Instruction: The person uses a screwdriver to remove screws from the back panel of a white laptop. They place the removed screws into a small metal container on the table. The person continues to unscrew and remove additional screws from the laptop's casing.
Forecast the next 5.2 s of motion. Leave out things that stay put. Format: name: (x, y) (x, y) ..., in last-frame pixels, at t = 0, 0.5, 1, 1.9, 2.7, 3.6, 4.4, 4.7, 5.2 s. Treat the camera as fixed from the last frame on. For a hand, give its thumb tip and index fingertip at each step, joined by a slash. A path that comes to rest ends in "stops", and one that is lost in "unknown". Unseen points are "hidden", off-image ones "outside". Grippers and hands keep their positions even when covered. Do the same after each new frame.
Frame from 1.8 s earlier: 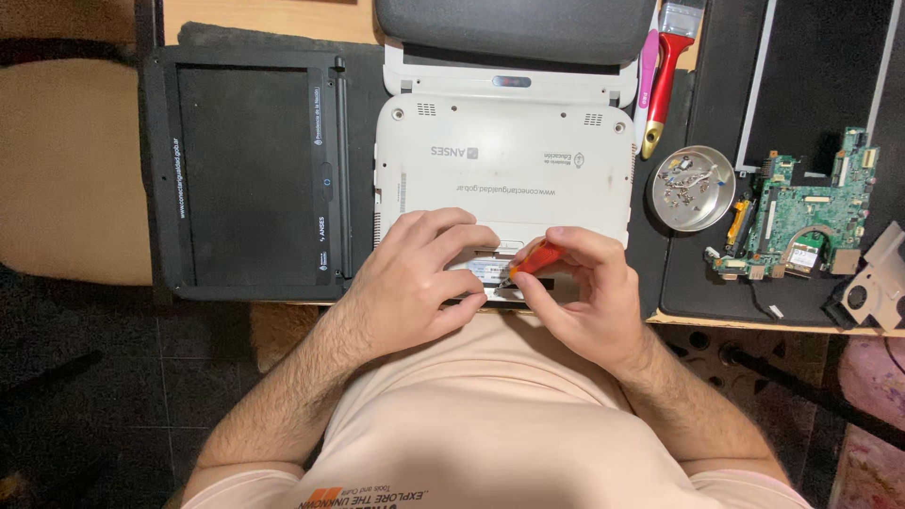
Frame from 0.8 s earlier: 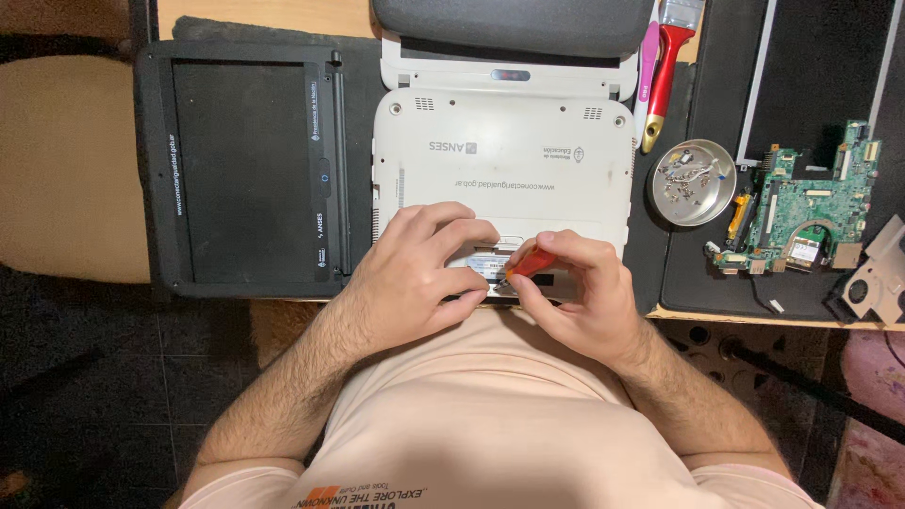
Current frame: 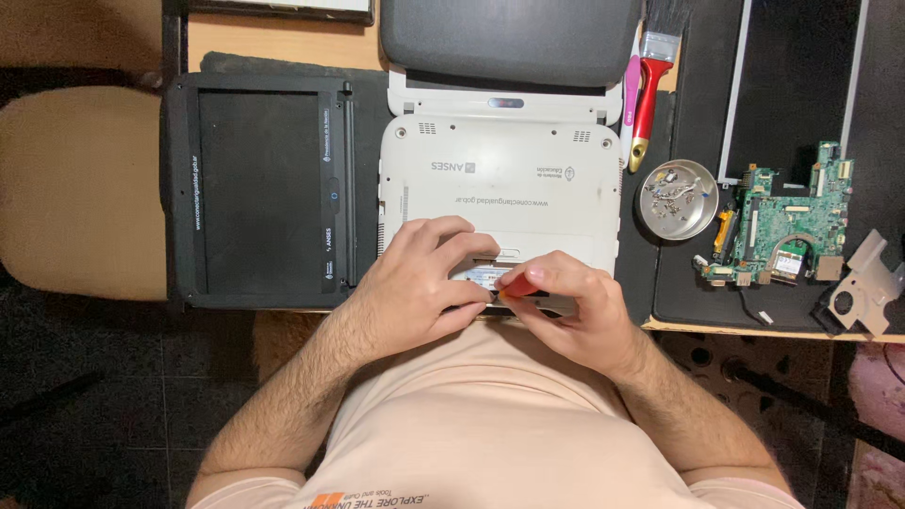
orange-red screwdriver: (518, 286) (509, 301) (507, 300) (515, 296) (517, 296) (516, 298) (657, 258) (662, 284) (664, 292)
left hand: (487, 302)/(480, 299) (485, 304)/(480, 300) (484, 304)/(475, 301) (486, 303)/(465, 293) (487, 304)/(465, 292) (486, 305)/(465, 291) (397, 187)/(374, 142) (385, 198)/(376, 145) (367, 225)/(370, 161)
right hand: (505, 299)/(524, 272) (502, 307)/(513, 299) (495, 309)/(509, 297) (503, 303)/(521, 291) (508, 304)/(527, 291) (500, 303)/(521, 288) (645, 265)/(653, 230) (675, 291)/(664, 254) (670, 302)/(665, 267)

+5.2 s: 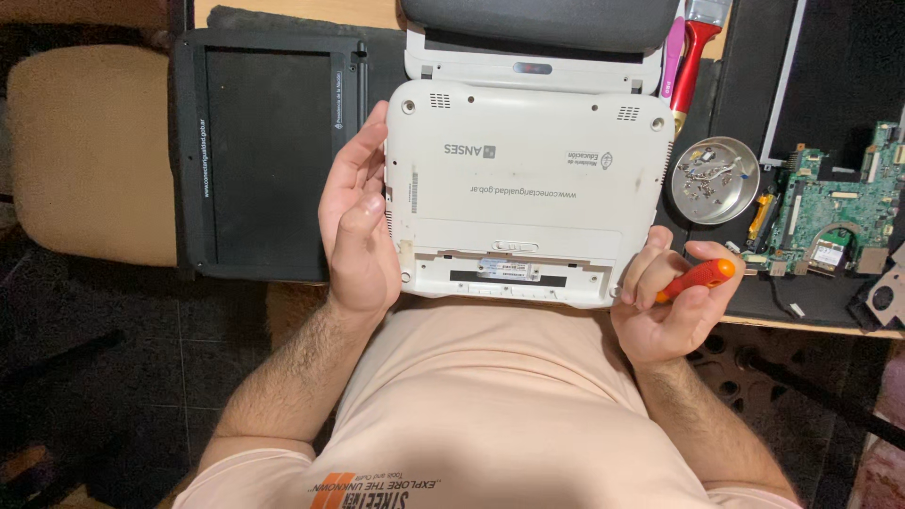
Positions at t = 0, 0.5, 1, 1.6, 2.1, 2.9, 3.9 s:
orange-red screwdriver: (692, 280) (684, 274) (793, 264) (843, 194) (824, 185) (805, 170) (815, 184)
left hand: (377, 198)/(382, 129) (400, 199)/(396, 140) (471, 228)/(458, 179) (474, 228)/(472, 190) (479, 234)/(474, 191) stops
right hand: (698, 291)/(694, 254) (695, 278)/(681, 246) (817, 265)/(824, 234) (803, 183)/outside (789, 177)/(884, 151) (777, 177)/(824, 148) (784, 177)/(846, 166)

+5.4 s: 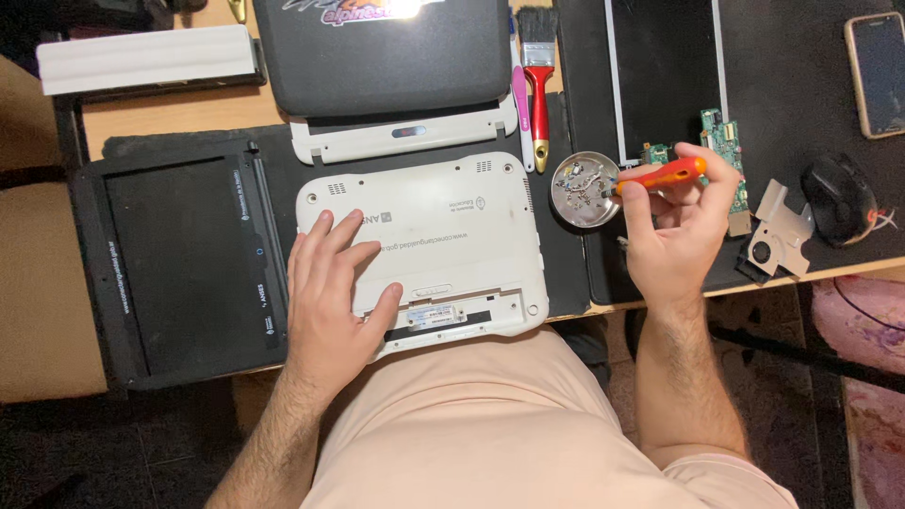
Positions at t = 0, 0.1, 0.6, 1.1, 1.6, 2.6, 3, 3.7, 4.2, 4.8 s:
orange-red screwdriver: (658, 178) (643, 181) (486, 225) (472, 238) (471, 243) (468, 253) (469, 248) (410, 291) (372, 314) (342, 341)
left hand: (398, 284)/(377, 246) (398, 285)/(378, 248) (406, 291)/(394, 261) (413, 289)/(416, 284) (405, 291)/(407, 292) (404, 292)/(400, 293) (408, 293)/(392, 286) (327, 330)/(335, 331) (332, 365)/(339, 358) (357, 360)/(348, 345)
right hand: (630, 181)/(684, 148) (619, 188)/(670, 151) (478, 238)/(495, 181) (461, 257)/(474, 199) (459, 261)/(478, 218) (454, 269)/(478, 234) (459, 260)/(484, 226) (405, 310)/(407, 259) (373, 327)/(355, 290) (354, 342)/(337, 335)

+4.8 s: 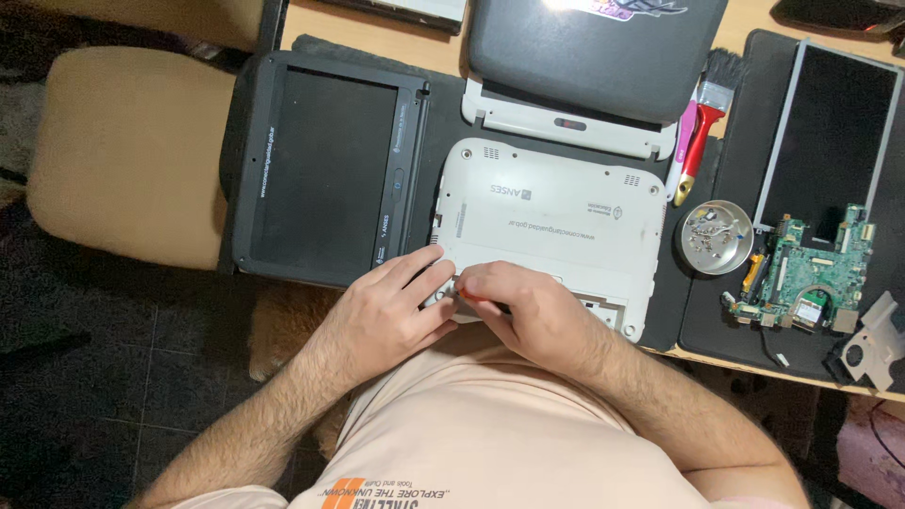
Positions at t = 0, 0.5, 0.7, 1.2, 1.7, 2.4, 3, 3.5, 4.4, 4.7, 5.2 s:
right hand: (472, 298)/(467, 286) (460, 303)/(447, 291) (462, 312)/(442, 307) (461, 302)/(457, 298) (454, 305)/(450, 297) (460, 306)/(449, 298) (451, 306)/(447, 300) (460, 308)/(457, 304) (457, 302)/(446, 294) stops

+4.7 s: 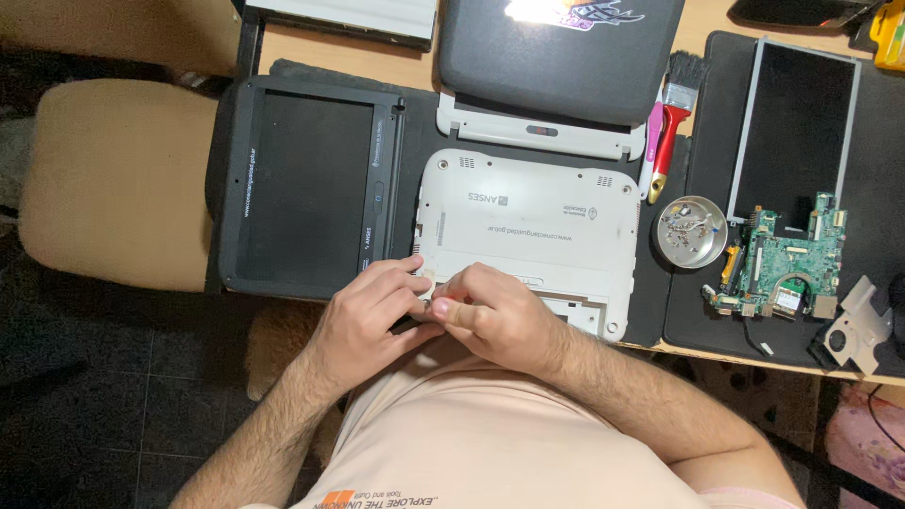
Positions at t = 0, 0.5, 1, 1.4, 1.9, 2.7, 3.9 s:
orange-red screwdriver: (447, 300) (443, 300) (440, 297) (573, 272) (682, 298) (796, 287) (758, 246)
left hand: (448, 322)/(423, 314) (449, 322)/(420, 314) (451, 323)/(423, 314) (446, 325)/(434, 309) (469, 328)/(430, 309) (534, 289)/(527, 259) (523, 280)/(521, 260)
right hand: (441, 312)/(434, 306) (437, 315)/(429, 304) (441, 306)/(440, 297) (556, 279)/(596, 228) (668, 300)/(714, 294) (788, 287)/(786, 278) (734, 243)/(792, 230)

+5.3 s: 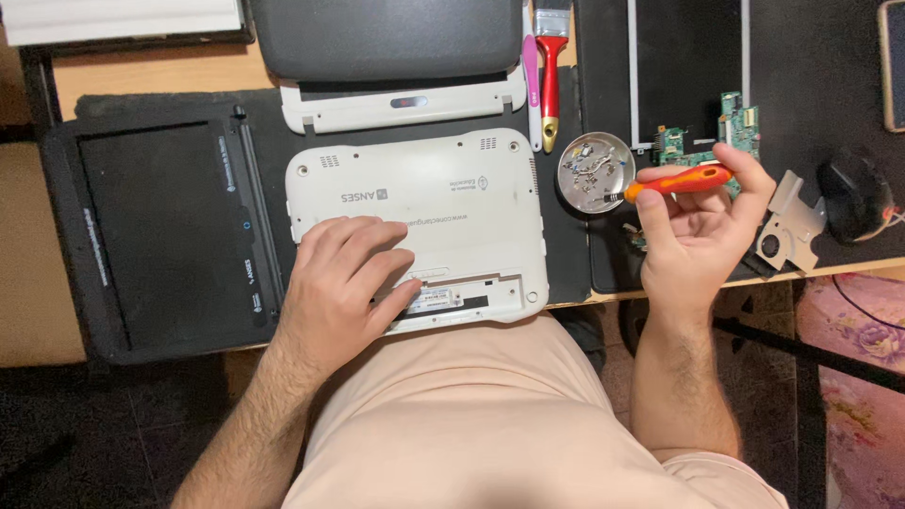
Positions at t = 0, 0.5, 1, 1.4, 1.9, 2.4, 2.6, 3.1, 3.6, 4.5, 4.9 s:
orange-red screwdriver: (676, 181) (552, 254) (540, 251) (540, 253) (567, 272) (546, 287) (543, 290) hidden hidden hidden hidden
left hand: (418, 276)/(404, 259) (488, 317)/(475, 302) (487, 335)/(493, 306) (491, 338)/(500, 300) (495, 336)/(500, 297) (497, 334)/(501, 298) (498, 334)/(501, 298) (496, 335)/(494, 303) (495, 333)/(491, 306) (491, 336)/(496, 302) (494, 336)/(489, 304)
right hand: (647, 185)/(715, 153) (534, 268)/(564, 209) (528, 261)/(546, 204) (531, 266)/(544, 211) (551, 280)/(589, 237) (526, 291)/(549, 267) (522, 292)/(543, 274) (532, 298)/(537, 309) (542, 300)/(537, 299) (559, 300)/(547, 296) (552, 299)/(538, 304)

